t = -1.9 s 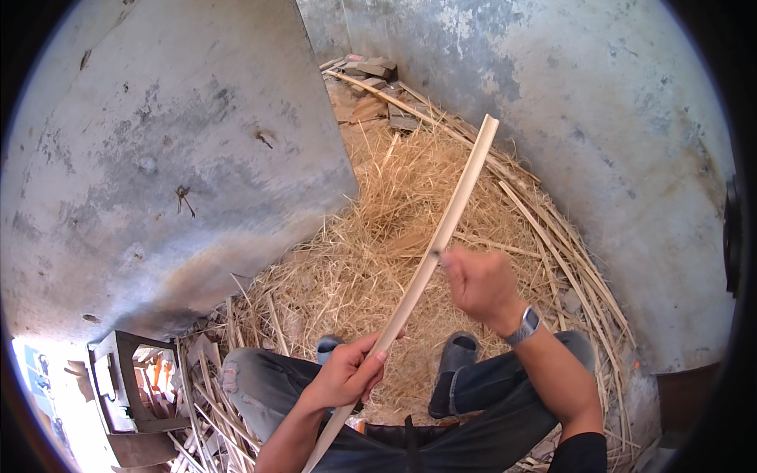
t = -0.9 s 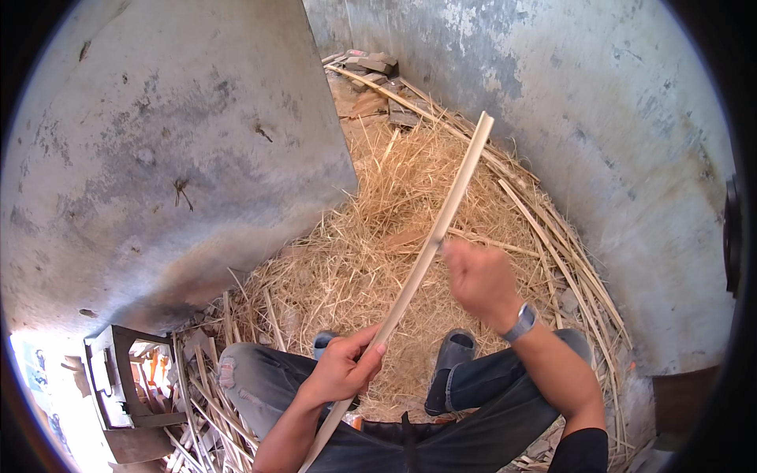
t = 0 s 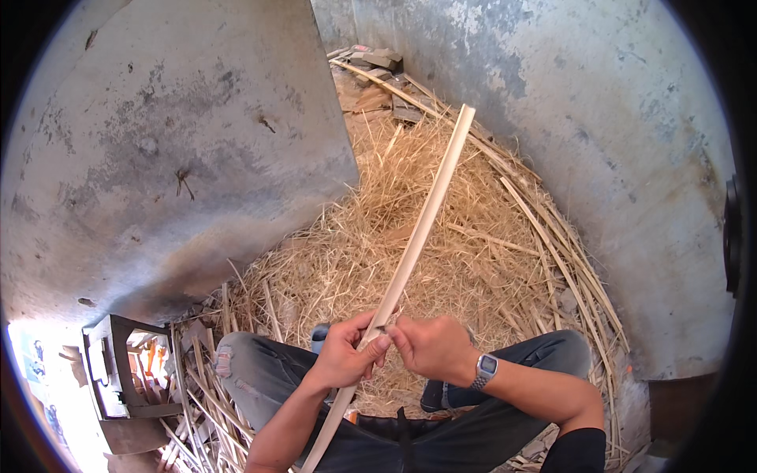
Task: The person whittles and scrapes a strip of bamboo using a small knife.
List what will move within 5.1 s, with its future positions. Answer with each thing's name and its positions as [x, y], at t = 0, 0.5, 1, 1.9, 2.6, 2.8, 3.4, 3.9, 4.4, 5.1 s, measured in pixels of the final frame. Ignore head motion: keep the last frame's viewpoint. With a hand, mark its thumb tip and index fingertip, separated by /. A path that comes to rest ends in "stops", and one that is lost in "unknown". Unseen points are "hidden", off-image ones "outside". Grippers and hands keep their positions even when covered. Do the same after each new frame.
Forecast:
long pale bamboo strip: [394, 292] [392, 289] [413, 296] [398, 290] [420, 290] [424, 293] [388, 286] [410, 300] [400, 286] [408, 289]
small knife with pink handle: [386, 329] [392, 315] [486, 197] [386, 316] [508, 177] [508, 174] [390, 297] [461, 228] [400, 300] [408, 310]
left hand: [390, 338]/[394, 308] [378, 325]/[389, 306] [383, 330]/[400, 316] [375, 319]/[392, 306] [395, 347]/[406, 327] [398, 350]/[412, 335] [371, 326]/[395, 323] [397, 346]/[410, 335] [386, 337]/[399, 324] [394, 337]/[394, 317]
right hand: [400, 321]/[407, 327] [399, 317]/[412, 325] [490, 204]/[493, 225] [395, 314]/[412, 319] [499, 181]/[499, 198] [510, 180]/[501, 190] [399, 298]/[401, 307] [463, 230]/[453, 234] [405, 303]/[408, 313] [412, 313]/[417, 314]

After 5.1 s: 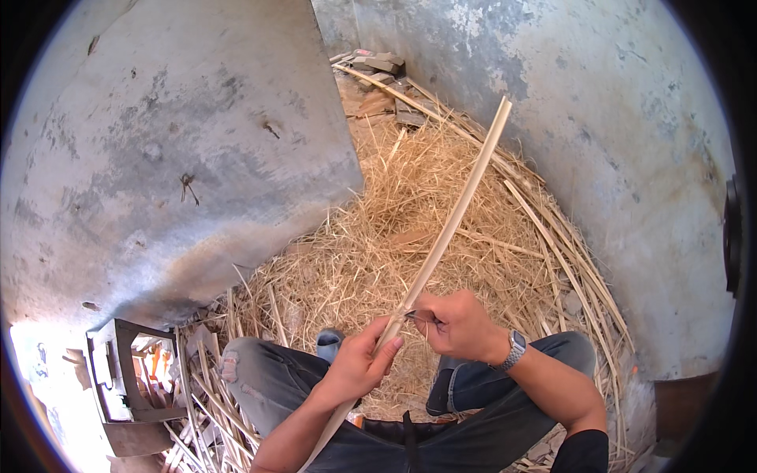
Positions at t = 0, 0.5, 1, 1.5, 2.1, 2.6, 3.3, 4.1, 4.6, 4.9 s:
long pale bamboo strip: [414, 293] [332, 263] [373, 282] [404, 296] [390, 292] [403, 290] [400, 371] [563, 311] [506, 270] [498, 269]
small knife with pink handle: [414, 315] [417, 341] [454, 245] [397, 312] [390, 304] [512, 188] [508, 291] [554, 401] [455, 404] [446, 403]
left hand: [400, 342]/[401, 322] [336, 305]/[346, 287] [364, 322]/[380, 310] [389, 336]/[396, 329] [379, 326]/[375, 317] [381, 341]/[391, 345] [376, 395]/[376, 392] [393, 449]/[395, 425] [391, 413]/[391, 412] [401, 401]/[399, 402]
right hand: [418, 318]/[423, 318] [407, 345]/[406, 342] [452, 261]/[463, 274] [399, 321]/[415, 318] [392, 308]/[412, 304] [509, 186]/[503, 204] [505, 303]/[507, 290] [510, 397]/[495, 384] [451, 413]/[457, 411] [446, 412]/[448, 406]

